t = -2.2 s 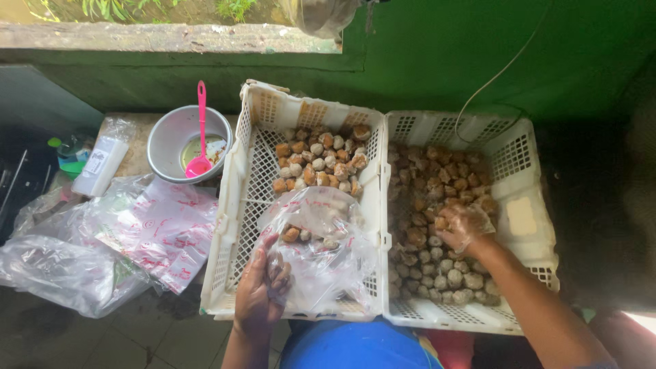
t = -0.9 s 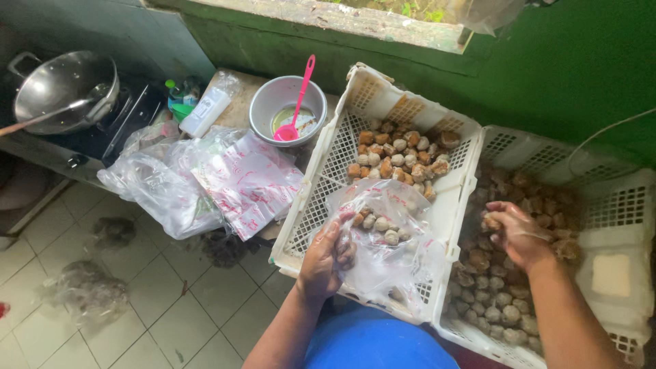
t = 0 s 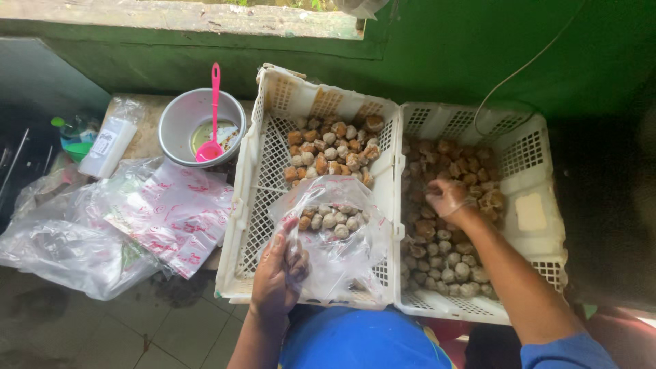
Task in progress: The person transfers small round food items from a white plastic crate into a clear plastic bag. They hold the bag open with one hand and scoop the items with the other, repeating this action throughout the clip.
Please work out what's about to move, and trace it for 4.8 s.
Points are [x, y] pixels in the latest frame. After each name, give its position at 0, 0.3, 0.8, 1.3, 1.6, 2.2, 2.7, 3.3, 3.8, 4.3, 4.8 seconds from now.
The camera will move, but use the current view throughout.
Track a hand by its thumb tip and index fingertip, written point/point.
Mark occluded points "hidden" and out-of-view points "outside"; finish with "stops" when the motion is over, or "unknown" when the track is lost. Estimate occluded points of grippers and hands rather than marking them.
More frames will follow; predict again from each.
brown food ball: hidden hidden hidden hidden hidden [381, 253] [322, 211] [322, 211] hidden hidden hidden
left hand: [279, 237]/[298, 221] [279, 234]/[298, 219] [280, 234]/[298, 219] [278, 236]/[296, 220] [277, 236]/[294, 220] [282, 236]/[299, 219] [276, 237]/[292, 222] [279, 237]/[295, 222] [267, 232]/[284, 218] stops
right hand: [423, 192]/[427, 179] [408, 204]/[410, 192] [348, 259]/[336, 242] [409, 214]/[411, 196] [416, 223]/[415, 216] [373, 260]/[362, 246] [406, 188]/[409, 173] [430, 202]/[416, 215] [405, 187]/[406, 182] [379, 201]/[380, 191] [430, 192]/[429, 175]

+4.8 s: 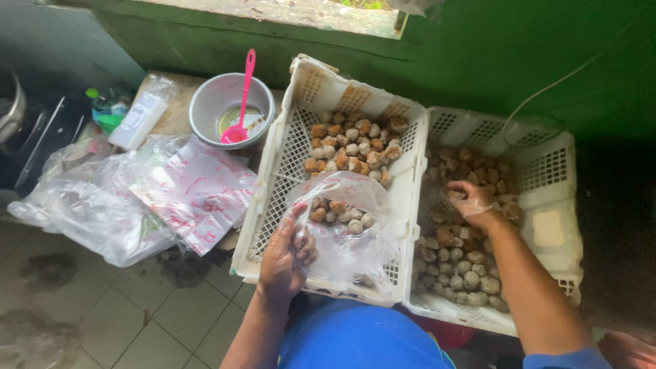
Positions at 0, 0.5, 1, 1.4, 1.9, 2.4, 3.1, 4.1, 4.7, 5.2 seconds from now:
brown food ball: hidden hidden hidden [387, 248] [339, 223] [339, 223] hidden hidden hidden hidden
brown food ball: hidden hidden hidden hidden hidden [411, 255] [338, 224] stops
right hand: [446, 199]/[446, 183] [450, 201]/[447, 189] [403, 216]/[404, 208] [382, 253]/[377, 250] [405, 191]/[404, 183] [415, 252]/[400, 243] [408, 242]/[406, 227] [427, 247]/[421, 243] [440, 212]/[444, 194] [422, 206]/[417, 194]

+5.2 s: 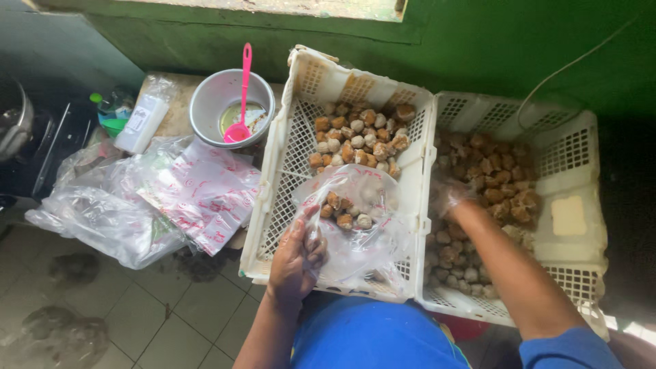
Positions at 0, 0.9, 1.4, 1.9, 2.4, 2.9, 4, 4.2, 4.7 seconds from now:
brown food ball: hidden hidden hidden hidden hidden hidden [376, 253] [346, 221] [347, 220]
right hand: [432, 196]/[428, 183] [449, 216]/[447, 214] [374, 243]/[363, 240] [449, 226]/[446, 212] [448, 253]/[446, 251] [354, 235]/[349, 208] [375, 252]/[367, 254] [359, 213]/[349, 201] [419, 238]/[415, 223]

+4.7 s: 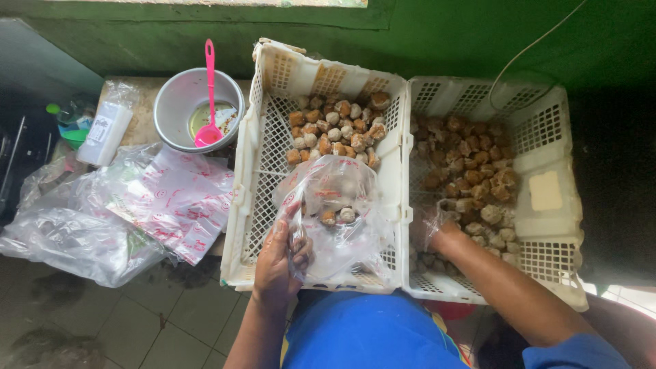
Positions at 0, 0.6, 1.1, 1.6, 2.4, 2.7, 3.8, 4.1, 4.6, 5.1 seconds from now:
brown food ball: hidden hidden hidden hidden hidden hidden [418, 221] [329, 196] [331, 208] hidden
right hand: [404, 225]/[399, 210] [342, 240]/[333, 215] [424, 218]/[425, 212] [408, 229]/[394, 224] [434, 204]/[428, 195] [419, 242]/[403, 228] [416, 233]/[402, 219] [344, 223]/[339, 198] [443, 204]/[446, 198] [432, 205]/[432, 195]

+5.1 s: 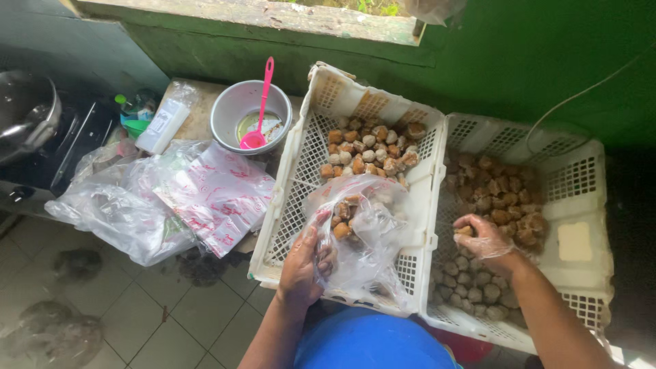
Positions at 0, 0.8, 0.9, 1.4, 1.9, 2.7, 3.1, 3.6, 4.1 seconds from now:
clear plastic bag with red print: [357, 236] [359, 236] [362, 236] [357, 236] [355, 235] [357, 228] [355, 220] [355, 220] [353, 214]
left hand: [311, 229]/[328, 214] [315, 229]/[334, 215] [316, 229]/[334, 214] [315, 229]/[334, 214] [316, 233]/[332, 218] [322, 257]/[308, 234] [321, 213]/[322, 188] [382, 225]/[382, 179] [368, 201]/[367, 198]
right hand: [454, 238]/[455, 228] [454, 238]/[450, 225] [451, 239]/[440, 222] [362, 215]/[373, 181] [517, 252]/[523, 239] [524, 285]/[517, 290] [529, 283]/[535, 282] [549, 294]/[555, 295] [539, 290]/[546, 288]

